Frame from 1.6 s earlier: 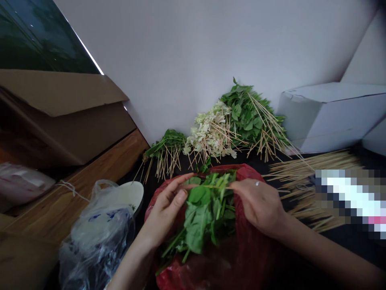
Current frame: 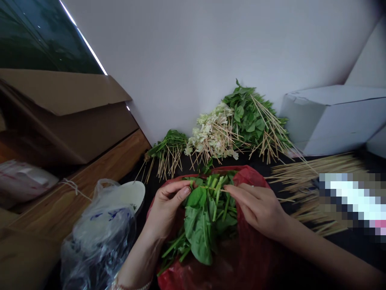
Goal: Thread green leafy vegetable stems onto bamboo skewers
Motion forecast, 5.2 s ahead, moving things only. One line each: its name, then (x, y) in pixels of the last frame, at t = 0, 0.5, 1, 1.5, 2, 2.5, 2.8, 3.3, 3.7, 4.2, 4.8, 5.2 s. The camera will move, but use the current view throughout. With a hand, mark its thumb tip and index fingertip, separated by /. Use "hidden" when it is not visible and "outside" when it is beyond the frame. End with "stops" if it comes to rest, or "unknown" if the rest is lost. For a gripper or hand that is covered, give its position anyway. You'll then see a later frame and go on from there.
bamboo skewer with leafy greens: (212, 201) (213, 201) (213, 201) (212, 202) (214, 200) (194, 174) (192, 152) (182, 153) (169, 120) (177, 129) (173, 142) (173, 142)
left hand: (191, 189)/(189, 184) (194, 187)/(196, 182) (196, 189)/(197, 187) (201, 192)/(198, 190) (209, 203)/(205, 174) (158, 163)/(183, 165) (192, 171)/(198, 175) (234, 149)/(239, 155) (182, 141)/(178, 143) (183, 141)/(183, 143) (179, 155)/(178, 156) (177, 157)/(174, 156)
right hand: (239, 196)/(225, 190) (238, 197)/(225, 190) (238, 198)/(224, 191) (238, 200)/(223, 194) (239, 196)/(226, 189) (246, 174)/(235, 170) (250, 168)/(242, 167) (243, 176)/(236, 167) (243, 176)/(236, 163) (239, 187)/(231, 173) (240, 185)/(230, 173) (242, 181)/(233, 171)

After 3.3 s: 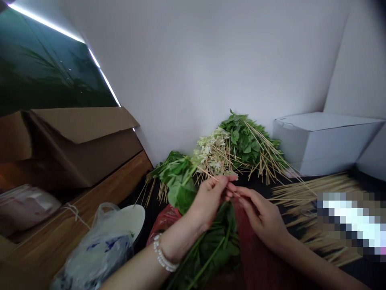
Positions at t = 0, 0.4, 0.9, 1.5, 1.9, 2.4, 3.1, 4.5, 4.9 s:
bamboo skewer with leafy greens: (186, 179) (173, 146) (179, 152) (176, 164) stops
left hand: (231, 174)/(237, 179) (185, 164)/(181, 165) (185, 162)/(185, 165) (181, 176)/(180, 177) (180, 179)/(177, 178) (212, 234)/(219, 239) (220, 251)/(234, 246) (224, 227)/(230, 230) (209, 214)/(208, 207)
right hand: (243, 200)/(235, 190) (243, 199)/(235, 186) (240, 211)/(231, 196) (241, 209)/(230, 196) (242, 204)/(233, 194) (252, 186)/(244, 185) (261, 198)/(263, 192) (245, 202)/(233, 195) (246, 202)/(234, 195)

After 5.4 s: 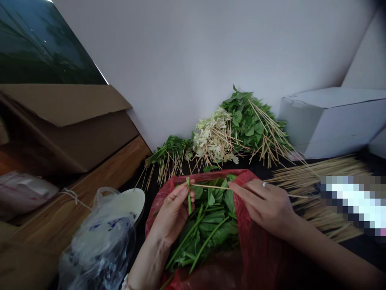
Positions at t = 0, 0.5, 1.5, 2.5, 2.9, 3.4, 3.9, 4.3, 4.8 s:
bamboo skewer: (238, 190) (237, 191) (234, 189) (242, 195) (239, 199) (239, 199) (240, 201) (241, 203) (241, 194)
short green stem: (189, 197) (190, 196) (189, 190) (201, 201) (199, 204) (199, 204) (199, 206) (200, 208) (216, 198)
left hand: (192, 188)/(194, 181) (194, 191)/(193, 183) (196, 191)/(189, 183) (201, 196)/(198, 189) (198, 196)/(198, 190) (201, 197)/(200, 190) (201, 197)/(199, 192) (204, 201)/(200, 196) (208, 203)/(205, 199)
right hand: (246, 191)/(231, 185) (244, 192)/(229, 186) (239, 193)/(227, 185) (241, 199)/(227, 189) (242, 201)/(225, 192) (241, 202)/(224, 193) (237, 204)/(225, 195) (237, 207)/(225, 197) (243, 198)/(230, 189)

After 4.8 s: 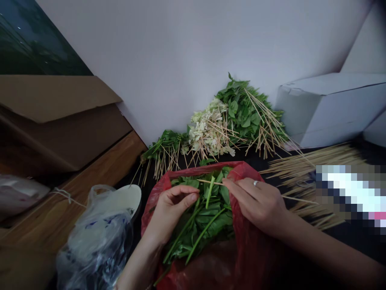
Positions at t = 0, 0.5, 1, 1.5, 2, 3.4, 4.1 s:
bamboo skewer: (235, 187) (238, 184) (240, 179) (242, 176) (241, 178) (239, 186) (237, 193)
short green stem: (210, 192) (211, 189) (214, 182) (214, 180) (214, 181) (210, 192) (207, 200)
green stem with broad leaf: hidden hidden hidden (191, 187) (174, 185) (194, 230) (190, 224)
left hand: (202, 197)/(200, 193) (205, 217)/(212, 211) (194, 196)/(194, 195) (184, 189)/(189, 187) (176, 191)/(175, 189) (186, 188)/(189, 189) (191, 191)/(196, 185)
right hand: (238, 190)/(225, 182) (241, 186)/(227, 178) (243, 180)/(230, 173) (243, 177)/(230, 171) (241, 179)/(229, 172) (239, 187)/(225, 181) (234, 195)/(220, 187)

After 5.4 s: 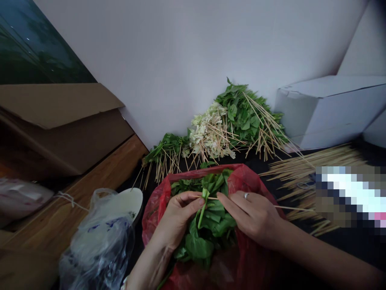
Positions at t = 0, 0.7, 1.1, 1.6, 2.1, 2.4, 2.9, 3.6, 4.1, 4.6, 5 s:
bamboo skewer: (238, 201) (241, 188) (239, 190) (236, 192) (236, 194) (235, 195) (235, 196) (235, 200) (236, 200) (241, 189) (238, 190)
short green stem: (202, 212) (230, 210) (224, 211) (217, 208) (214, 207) (212, 208) (212, 208) (210, 210) (211, 211) (232, 213) (226, 212)
green stem with broad leaf: (197, 229) (224, 230) (218, 229) (212, 227) (210, 227) (209, 227) (208, 228) (207, 230) (208, 231) (226, 232) (220, 230)
long curved green stem: hidden hidden (196, 213) (184, 202) (190, 201) (190, 201) (191, 199) (193, 202) (201, 205) (217, 221) (212, 217)
left hand: (207, 200)/(204, 197) (205, 207)/(207, 204) (202, 204)/(201, 202) (188, 193)/(189, 187) (194, 196)/(197, 190) (194, 196)/(196, 191) (195, 195)/(197, 190) (199, 198)/(200, 195) (203, 199)/(208, 198) (190, 204)/(192, 206) (197, 208)/(194, 209)
right hand: (229, 205)/(219, 196) (246, 190)/(229, 187) (240, 191)/(228, 189) (237, 194)/(225, 190) (233, 197)/(221, 189) (232, 198)/(221, 190) (233, 198)/(221, 191) (230, 204)/(220, 195) (229, 205)/(220, 196) (243, 193)/(230, 192) (240, 192)/(229, 192)

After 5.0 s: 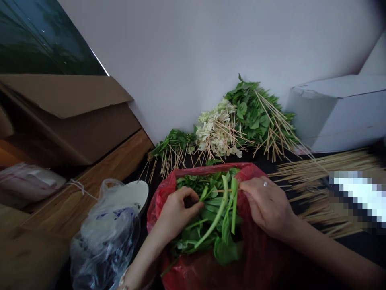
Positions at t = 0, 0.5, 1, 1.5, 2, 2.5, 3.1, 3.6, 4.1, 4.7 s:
bamboo skewer: (247, 188) (242, 192) (242, 194) (242, 195) (242, 197) (246, 191) (253, 187) (258, 180) (253, 187) (241, 190)
short green stem: (234, 209) (221, 203) (219, 205) (218, 206) (218, 207) (226, 204) (242, 208) (248, 199) (242, 207) (223, 204)
green stem with broad leaf: (227, 226) (216, 223) (215, 223) (214, 224) (215, 225) (218, 223) (229, 224) (232, 217) (228, 225) (216, 224)
long curved green stem: (220, 213) (209, 201) (209, 201) (209, 201) (208, 202) (210, 200) (223, 215) (231, 205) (224, 214) (210, 199)
forked green stem: (203, 196) (195, 192) (195, 193) (196, 195) (200, 196) (207, 201) (219, 215) (226, 208) (220, 214) (205, 201)
green stem with large leaf: hidden hidden hidden hidden hidden hidden (208, 201) (201, 214) (203, 217) (194, 209)
left hand: (203, 203)/(199, 204) (199, 192)/(197, 186) (199, 192)/(196, 187) (201, 192)/(196, 188) (206, 195)/(200, 191) (201, 189)/(203, 186) (199, 195)/(202, 196) (186, 198)/(191, 210) (208, 194)/(206, 197) (196, 187)/(196, 186)
right hand: (249, 190)/(237, 190) (245, 193)/(231, 188) (242, 195)/(229, 189) (241, 197)/(228, 190) (241, 200)/(228, 191) (249, 194)/(235, 190) (255, 190)/(242, 188) (258, 185)/(248, 181) (253, 190)/(243, 187) (244, 192)/(231, 188)

